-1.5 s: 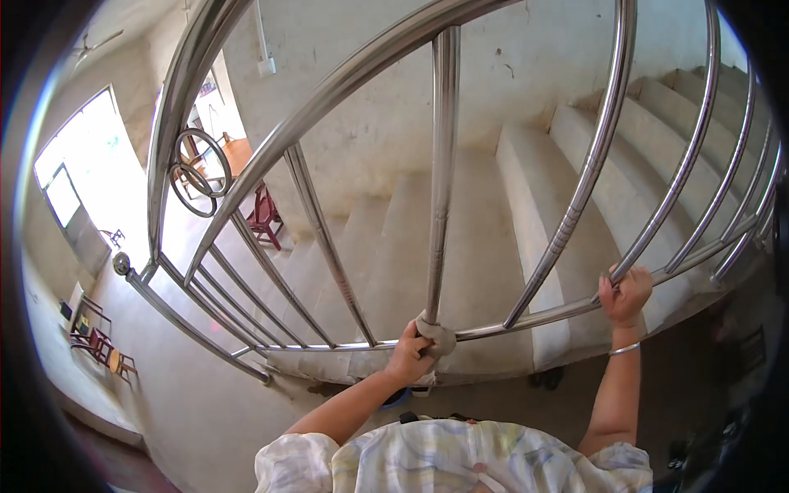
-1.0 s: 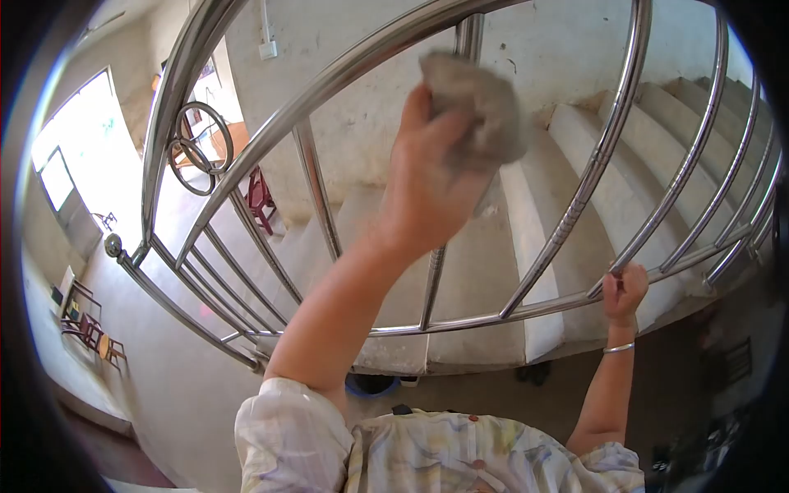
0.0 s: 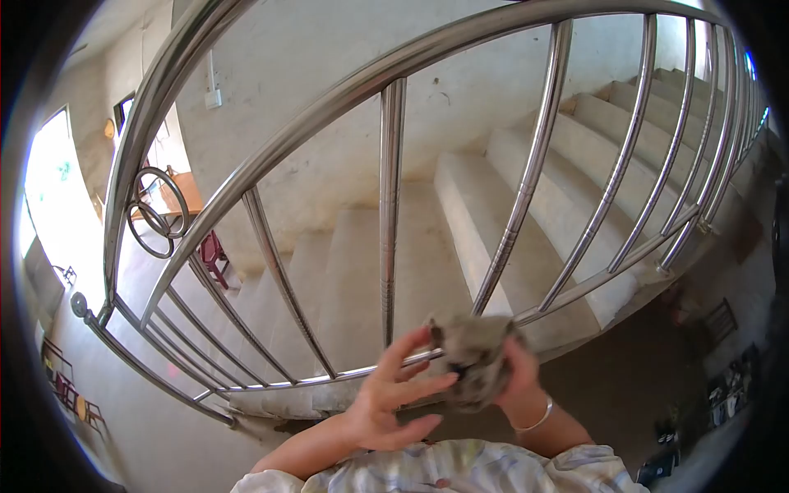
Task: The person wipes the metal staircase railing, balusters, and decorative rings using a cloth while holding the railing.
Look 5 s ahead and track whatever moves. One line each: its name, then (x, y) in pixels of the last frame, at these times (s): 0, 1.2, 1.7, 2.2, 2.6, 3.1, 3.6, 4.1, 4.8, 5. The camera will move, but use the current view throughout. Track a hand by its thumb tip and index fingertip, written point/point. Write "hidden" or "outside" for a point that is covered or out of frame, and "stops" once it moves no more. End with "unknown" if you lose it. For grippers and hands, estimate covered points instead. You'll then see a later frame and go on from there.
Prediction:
grey cleaning cloth: (475, 359) (534, 223) (463, 333) (674, 104) (593, 163) (596, 211) (697, 58) (669, 93) (678, 115) (668, 87)
left hand: (434, 413)/(443, 374) (301, 334)/(317, 340) (302, 334)/(318, 341) (297, 335)/(315, 340) stops
right hand: (509, 337)/(483, 318) (506, 237)/(537, 203) (468, 338)/(473, 313) (673, 120)/(699, 100) (607, 181)/(620, 155) (610, 217)/(620, 200) (715, 44)/(717, 38) (670, 106)/(674, 107) (695, 104)/(695, 100) (687, 90)/(687, 86)

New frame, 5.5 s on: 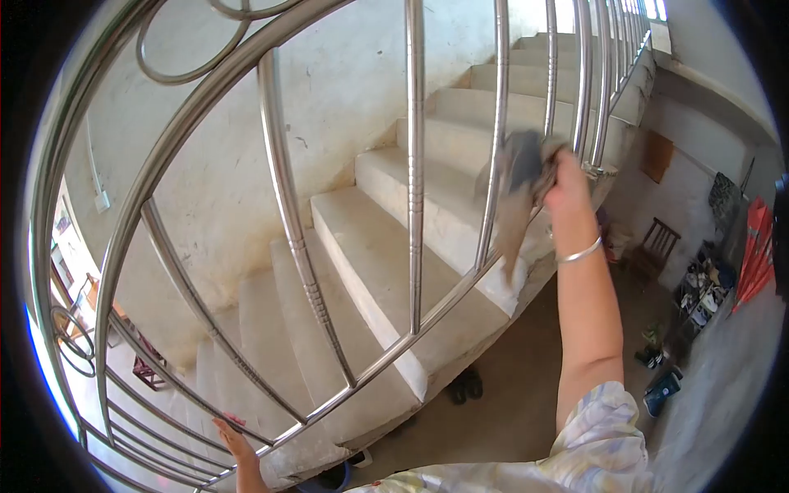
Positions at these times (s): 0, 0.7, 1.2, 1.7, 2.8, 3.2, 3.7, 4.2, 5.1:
grey cleaning cloth: (523, 173) (534, 18) (525, 181) (533, 134) (527, 228) (494, 271) (498, 280) (514, 292) (474, 292)
right hand: (551, 140)/(540, 131) outside (540, 159)/(550, 148) (549, 119)/(553, 117) (541, 227)/(549, 195) (504, 293)/(495, 267) (507, 274)/(517, 239) (528, 274)/(526, 264) (473, 289)/(479, 265)

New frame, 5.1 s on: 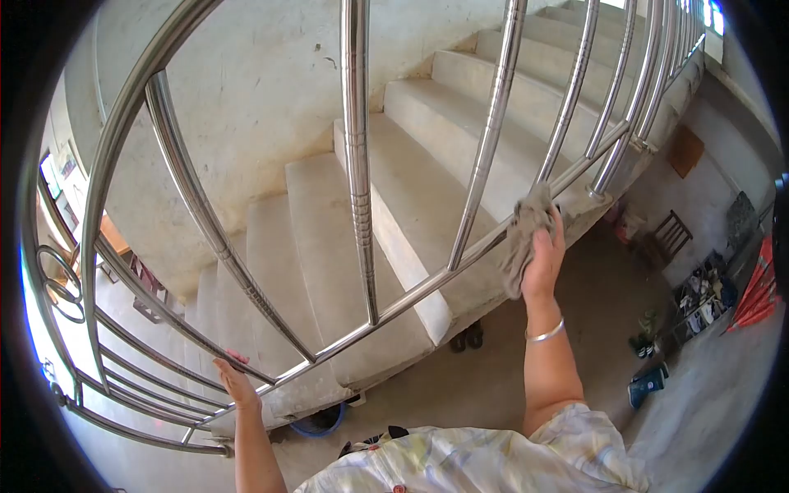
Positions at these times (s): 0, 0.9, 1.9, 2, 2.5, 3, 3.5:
grey cleaning cloth: (526, 234) (475, 257) (333, 381) (358, 375) (413, 283) (420, 286) (354, 331)
right hand: (528, 231)/(534, 206) (465, 270)/(477, 252) (353, 348)/(335, 348) (372, 344)/(354, 346) (412, 309)/(411, 285) (417, 307)/(424, 287) (366, 349)/(361, 326)

